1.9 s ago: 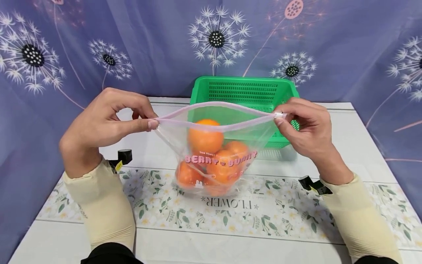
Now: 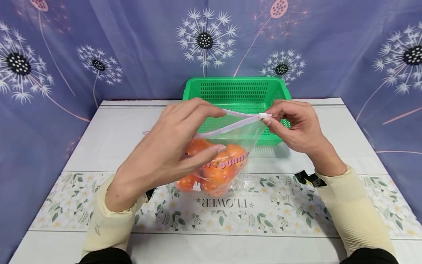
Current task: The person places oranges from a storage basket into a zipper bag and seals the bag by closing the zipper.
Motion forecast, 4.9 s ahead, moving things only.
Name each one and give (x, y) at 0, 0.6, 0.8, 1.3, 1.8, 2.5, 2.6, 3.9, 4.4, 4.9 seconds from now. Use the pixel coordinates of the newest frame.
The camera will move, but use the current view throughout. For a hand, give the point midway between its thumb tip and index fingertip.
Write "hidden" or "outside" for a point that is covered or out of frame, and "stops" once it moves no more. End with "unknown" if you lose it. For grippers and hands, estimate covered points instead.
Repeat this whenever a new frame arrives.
left hand: (225, 132) (251, 126) (254, 124) (262, 118) (260, 119) (243, 123) (240, 124) (204, 125) (190, 128) (174, 128)
right hand: (267, 121) (267, 122) (267, 122) (270, 127) (272, 130) (272, 128) (272, 129) (275, 129) (278, 128) (280, 128)

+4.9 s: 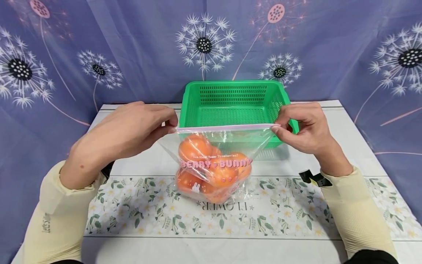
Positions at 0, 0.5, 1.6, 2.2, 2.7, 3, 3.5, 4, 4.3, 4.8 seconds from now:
clear zipper bag of oranges: (214, 162) (214, 162) (215, 161) (215, 163) (216, 163) (214, 162) (204, 160) (182, 156) (162, 149) (141, 137)
left hand: (174, 131) (158, 131) (160, 128) (174, 143) (181, 146) (178, 145) (168, 136) (144, 131) (125, 120) (110, 104)
right hand: (278, 130) (278, 130) (264, 139) (254, 150) (254, 147) (251, 143) (243, 139) (221, 134) (202, 129) (176, 111)

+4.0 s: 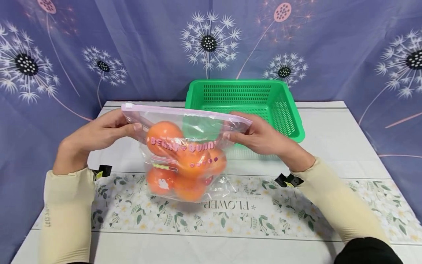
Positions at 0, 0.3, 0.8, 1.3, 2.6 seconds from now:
clear zipper bag of oranges: (185, 154) (166, 147) (145, 135) (139, 126) hidden
left hand: (148, 129) (129, 117) (114, 101) (113, 98) unknown
right hand: (225, 133) (206, 128) (180, 109) (167, 102) unknown

